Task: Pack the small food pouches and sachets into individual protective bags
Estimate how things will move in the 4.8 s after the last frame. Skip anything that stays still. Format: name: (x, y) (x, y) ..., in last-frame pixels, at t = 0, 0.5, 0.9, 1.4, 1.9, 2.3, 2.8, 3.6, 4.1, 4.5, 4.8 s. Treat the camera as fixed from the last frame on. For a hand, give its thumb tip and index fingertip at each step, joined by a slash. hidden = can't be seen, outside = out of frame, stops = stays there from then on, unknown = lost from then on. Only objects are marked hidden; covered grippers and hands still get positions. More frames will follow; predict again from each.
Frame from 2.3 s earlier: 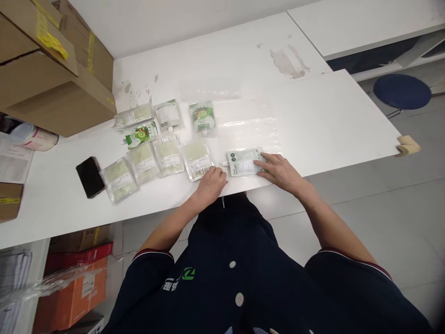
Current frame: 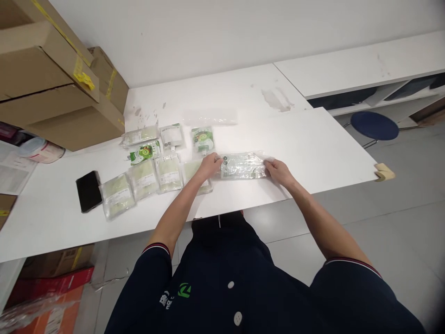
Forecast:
green and white spout pouch: (242, 166) (242, 166) (244, 177) (244, 177) (240, 175) (239, 170) (239, 152) (229, 144) stops
clear plastic bag: (243, 165) (244, 164) (245, 171) (245, 173) (240, 177) (238, 173) (239, 154) (228, 145) stops
green kiwi spout pouch: (145, 152) (145, 152) (145, 152) (145, 152) (145, 152) (145, 152) (145, 152) (145, 154) (142, 154) (136, 152) (102, 145)
bubble wrap sheet: (210, 117) (210, 117) (210, 117) (210, 117) (210, 117) (210, 117) (210, 117) (210, 117) (212, 111) (269, 102) (251, 163)
left hand: (221, 160)/(219, 164) (229, 160)/(227, 157) (241, 172)/(231, 175) (238, 158)/(243, 156) (238, 159)/(238, 148) (233, 154)/(230, 155) (227, 156)/(223, 147) (139, 155)/(125, 159) (133, 158)/(126, 160) (121, 152)/(119, 153) (77, 143)/(76, 144)
right hand: (264, 162)/(264, 170) (258, 157)/(261, 155) (252, 164)/(251, 161) (258, 167)/(258, 160) (249, 164)/(248, 154) (247, 157)/(251, 159) (248, 143)/(248, 145) (237, 125)/(238, 126) (233, 105)/(232, 103) (292, 112)/(284, 119) (253, 178)/(249, 183)

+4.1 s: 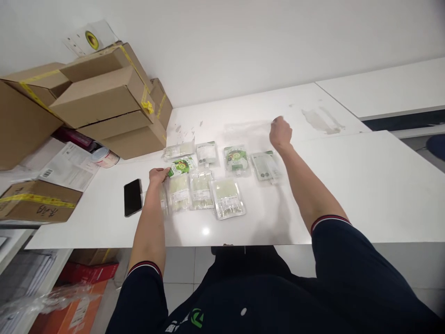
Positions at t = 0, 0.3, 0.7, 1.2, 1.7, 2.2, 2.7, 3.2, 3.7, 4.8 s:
green kiwi spout pouch: (179, 167) (175, 165) (154, 159) (272, 227) (264, 182) (267, 185) (255, 148) (271, 231) (274, 230) (273, 225)
bubble wrap sheet: (250, 131) (323, 125) (298, 191) (288, 192) (283, 205) (286, 209) (303, 214) (282, 197) (278, 202) (275, 201)
left hand: (172, 170)/(166, 171) (164, 164)/(162, 165) (136, 156)/(135, 157) (248, 202)/(246, 202) (250, 174)/(248, 174) (254, 180)/(253, 179) (230, 153)/(229, 149) (254, 218)/(252, 217) (253, 231)/(251, 223) (252, 218)/(252, 224)
right hand: (275, 125)/(273, 123) (353, 138)/(342, 144) (299, 209)/(292, 214) (289, 192)/(285, 193) (292, 208)/(291, 203) (291, 212)/(290, 210) (312, 261)/(287, 245) (288, 246)/(288, 236) (288, 244)/(278, 227) (290, 219)/(293, 224)

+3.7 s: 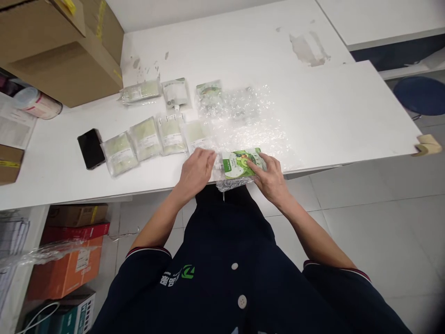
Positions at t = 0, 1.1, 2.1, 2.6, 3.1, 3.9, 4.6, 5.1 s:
green kiwi spout pouch: (243, 163) (237, 155) (247, 167) (251, 145) (257, 141) (264, 147) (258, 141) (253, 142)
bubble wrap sheet: (247, 135) (244, 132) (262, 150) (259, 146) (275, 138) (261, 142) (250, 151) (251, 153)
left hand: (220, 162)/(220, 158) (220, 152)/(221, 159) (239, 175)/(242, 157) (237, 147)/(223, 135) (243, 139)/(240, 142) (261, 144)/(261, 121) (258, 123)/(257, 105) (250, 131)/(242, 126)
right hand: (254, 175)/(247, 161) (256, 148)/(259, 154) (277, 171)/(258, 162) (270, 133)/(264, 127) (244, 159)/(240, 145) (271, 140)/(274, 125) (264, 136)/(265, 133) (262, 123)/(262, 123)

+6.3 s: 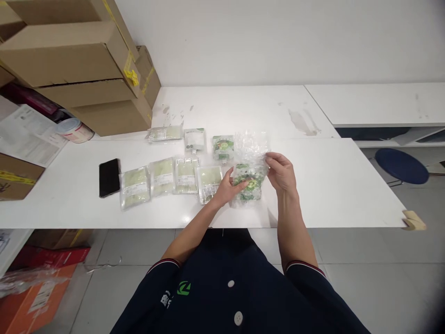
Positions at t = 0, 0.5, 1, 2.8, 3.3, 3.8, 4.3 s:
green and white spout pouch: (248, 148) (248, 148) (248, 148) (244, 189) (237, 190) stops
clear plastic bag: (249, 155) (249, 155) (249, 155) (259, 132) (288, 113) hidden hidden
green kiwi spout pouch: (248, 183) (244, 177) (246, 180) (240, 204) stops
bubble wrap sheet: (250, 162) (272, 120) (304, 145) hidden hidden hidden hidden
green kiwi spout pouch: (223, 147) (223, 147) (223, 147) (213, 144) (219, 158) stops
clear plastic bag: (223, 148) (223, 148) (223, 148) (239, 96) (268, 129) (268, 129) hidden
clear bag with black marks: (186, 172) (186, 172) (186, 172) (186, 172) (186, 172) (187, 172) (178, 136)
clear plastic bag: (210, 185) (210, 185) (210, 185) (210, 185) (210, 185) (210, 185) (213, 154)
left hand: (248, 182)/(233, 166) (249, 182)/(233, 161) (249, 183)/(245, 179) (224, 95)/(227, 92) (183, 147)/(179, 153) (190, 142)/(186, 148) (158, 101)/(156, 116)
right hand: (266, 158)/(266, 155) (286, 125)/(286, 115) (322, 122)/(318, 116) (270, 91)/(276, 70) (307, 101)/(311, 85) (215, 167)/(221, 174) (234, 134)/(237, 129)

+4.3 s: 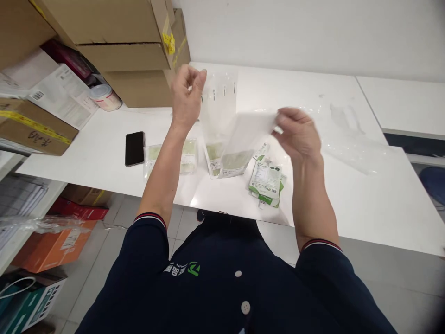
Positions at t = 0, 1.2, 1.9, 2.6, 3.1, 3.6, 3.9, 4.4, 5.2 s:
white-backed spout pouch: (220, 121) (220, 121) (224, 121) (232, 117) (224, 125) (217, 131) stops
clear plastic bag: (220, 124) (220, 124) (224, 122) (247, 85) hidden hidden hidden hidden hidden
pale green sachet: hidden (192, 114) (193, 110) (195, 124) stops
clear bag with black marks: hidden (190, 113) (191, 109) (196, 86) (242, 108) (283, 126) (283, 126) (283, 126) hidden
pale green sachet: (153, 160) (153, 160) (153, 160) (153, 160) (153, 160) (153, 160) (165, 161) (180, 176) (173, 149)
clear plastic bag: (152, 162) (152, 162) (152, 162) (152, 162) (152, 162) (152, 162) (163, 164) (173, 173) (186, 119)
pale green sachet: (187, 156) (187, 156) (187, 156) (187, 156) (187, 156) (187, 156) (191, 160) (189, 177) (197, 142)
clear plastic bag: (187, 159) (187, 159) (187, 159) (187, 159) (187, 159) (187, 159) (192, 162) (191, 172) (209, 106)
pale green sachet: (235, 161) (225, 163) stops
clear plastic bag: (247, 137) (326, 190) stops
left hand: (203, 66)/(196, 84) (175, 123)/(171, 115) (187, 101)/(180, 104) (196, 23)/(174, 47) (200, 81)/(200, 91) (148, 165)/(143, 166) (165, 160)/(154, 162) (176, 141)/(184, 144) (164, 67)/(171, 58)
right hand: (277, 118)/(281, 112) (228, 138)/(232, 133) (235, 114)/(233, 116) (263, 45)/(262, 50) unknown

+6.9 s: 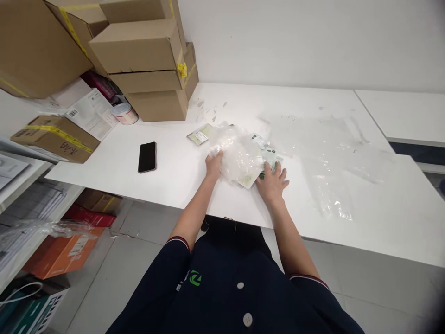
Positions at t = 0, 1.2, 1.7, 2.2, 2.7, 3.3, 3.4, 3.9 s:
clear plastic bag: (229, 153) (198, 171) (198, 171) (198, 171) (182, 206) (198, 193) (200, 197) (202, 183)
clear plastic bag: (243, 158) (223, 161) (221, 157) (208, 168) (194, 165) (221, 149) hidden hidden
left hand: (223, 151)/(220, 151) (158, 157)/(139, 150) (159, 155)/(137, 146) (199, 201)/(198, 182) (168, 213)/(173, 213) (181, 192)/(180, 200) (185, 190)/(184, 197) (174, 194)/(175, 200)
right hand: (259, 177)/(266, 164) (225, 167)/(223, 160) (225, 170)/(224, 163) (210, 189)/(204, 186) (198, 186)/(195, 175) (212, 161)/(208, 153) (200, 178)/(198, 161) (214, 165)/(216, 172)

